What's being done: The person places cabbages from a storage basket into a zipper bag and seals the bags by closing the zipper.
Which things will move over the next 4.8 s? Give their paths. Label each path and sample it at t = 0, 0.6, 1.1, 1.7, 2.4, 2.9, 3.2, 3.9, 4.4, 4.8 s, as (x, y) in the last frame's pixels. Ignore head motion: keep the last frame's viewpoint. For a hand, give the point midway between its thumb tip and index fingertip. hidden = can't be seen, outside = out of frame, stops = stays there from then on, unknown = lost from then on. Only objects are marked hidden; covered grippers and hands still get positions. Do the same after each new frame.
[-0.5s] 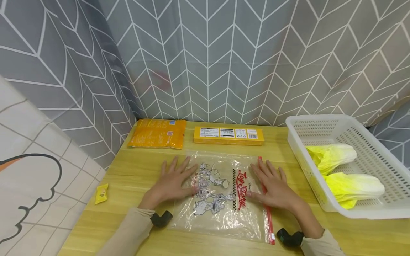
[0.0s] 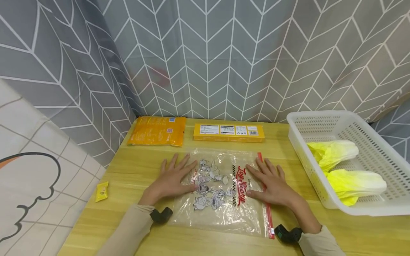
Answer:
clear printed zipper bag with red seal: (222, 191) (221, 188) (221, 187) (220, 175) (216, 171) (212, 169) (210, 167) (205, 164) (201, 158) (201, 157)
left hand: (195, 173) (194, 174) (194, 175) (193, 161) (188, 157) (187, 157) (204, 168) (210, 182) (200, 178) (215, 182)
right hand: (246, 179) (245, 178) (246, 177) (246, 165) (238, 167) (236, 170) stops

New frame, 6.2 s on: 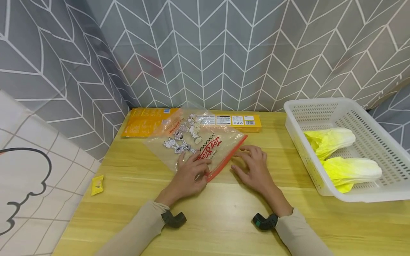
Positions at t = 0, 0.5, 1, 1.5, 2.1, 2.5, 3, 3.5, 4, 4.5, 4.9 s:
left hand: (204, 177) (206, 177) (200, 169) (202, 170) stops
right hand: (231, 161) (227, 166) (228, 161) (228, 164) (236, 152) (259, 141) (289, 131) (319, 141) (342, 150) (349, 158) (348, 164)

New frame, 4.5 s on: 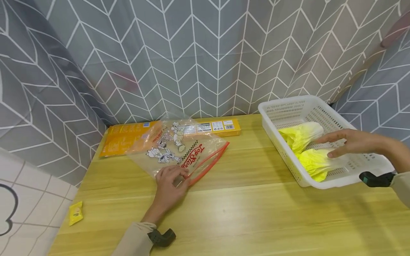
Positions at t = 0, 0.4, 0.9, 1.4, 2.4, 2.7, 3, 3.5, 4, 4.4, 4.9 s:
clear printed zipper bag with red seal: (178, 149) (178, 149) (178, 148) (177, 148) (170, 147) (169, 146) stops
yellow-white napa cabbage: (323, 161) (322, 161) (321, 162) (323, 161) (340, 141) (336, 132) (313, 123) (270, 124) (236, 132) (220, 139) (210, 152)
left hand: (187, 181) (187, 180) (187, 180) (187, 180) (183, 178) (180, 177) (179, 176) stops
right hand: (320, 149) (320, 155) (322, 158) (325, 155) (344, 133) (338, 123) (318, 117) (273, 120) (241, 128) (225, 136) (216, 150)

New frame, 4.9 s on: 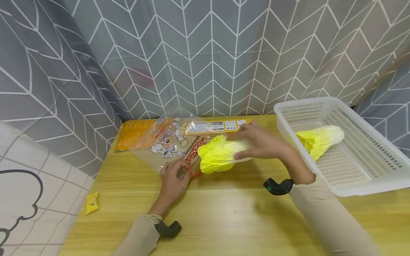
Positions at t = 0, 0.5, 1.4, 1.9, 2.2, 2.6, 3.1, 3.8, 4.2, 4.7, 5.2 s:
clear printed zipper bag with red seal: (181, 143) (180, 143) (180, 143) (177, 140) (173, 140) (170, 142) (171, 145) (183, 135) (184, 134) (180, 130) (178, 131)
yellow-white napa cabbage: (225, 152) (225, 156) (216, 163) (215, 159) (220, 151) (214, 154) (210, 154) (211, 156) (213, 151) (209, 141) (193, 142)
left hand: (189, 171) (188, 171) (181, 166) (188, 169) (191, 172) (192, 172) stops
right hand: (229, 149) (230, 154) (220, 166) (220, 161) (225, 151) (219, 155) (216, 158) (217, 159) (221, 157) (218, 149) (202, 153)

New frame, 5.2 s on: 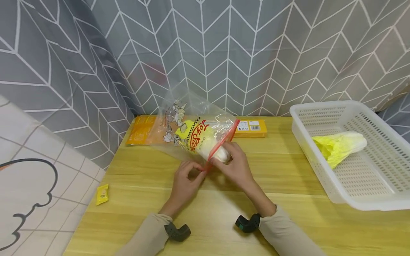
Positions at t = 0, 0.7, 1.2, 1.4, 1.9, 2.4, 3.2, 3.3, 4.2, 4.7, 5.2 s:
yellow-white napa cabbage: (204, 142) (197, 143) (196, 145) stops
right hand: (212, 153) (212, 154) (207, 157) (206, 157) (207, 156) (210, 157) (238, 147) (244, 144) (323, 128) (344, 141) (339, 143)

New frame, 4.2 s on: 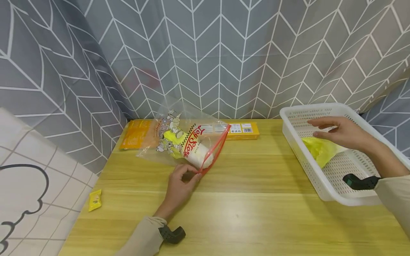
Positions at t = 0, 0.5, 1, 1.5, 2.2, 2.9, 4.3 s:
yellow-white napa cabbage: (325, 147) (325, 147) (326, 147) (324, 144) (324, 144) (325, 142) (334, 124)
right hand: (311, 129) (331, 141) (326, 143) (326, 141) (328, 142) (334, 143) (349, 122)

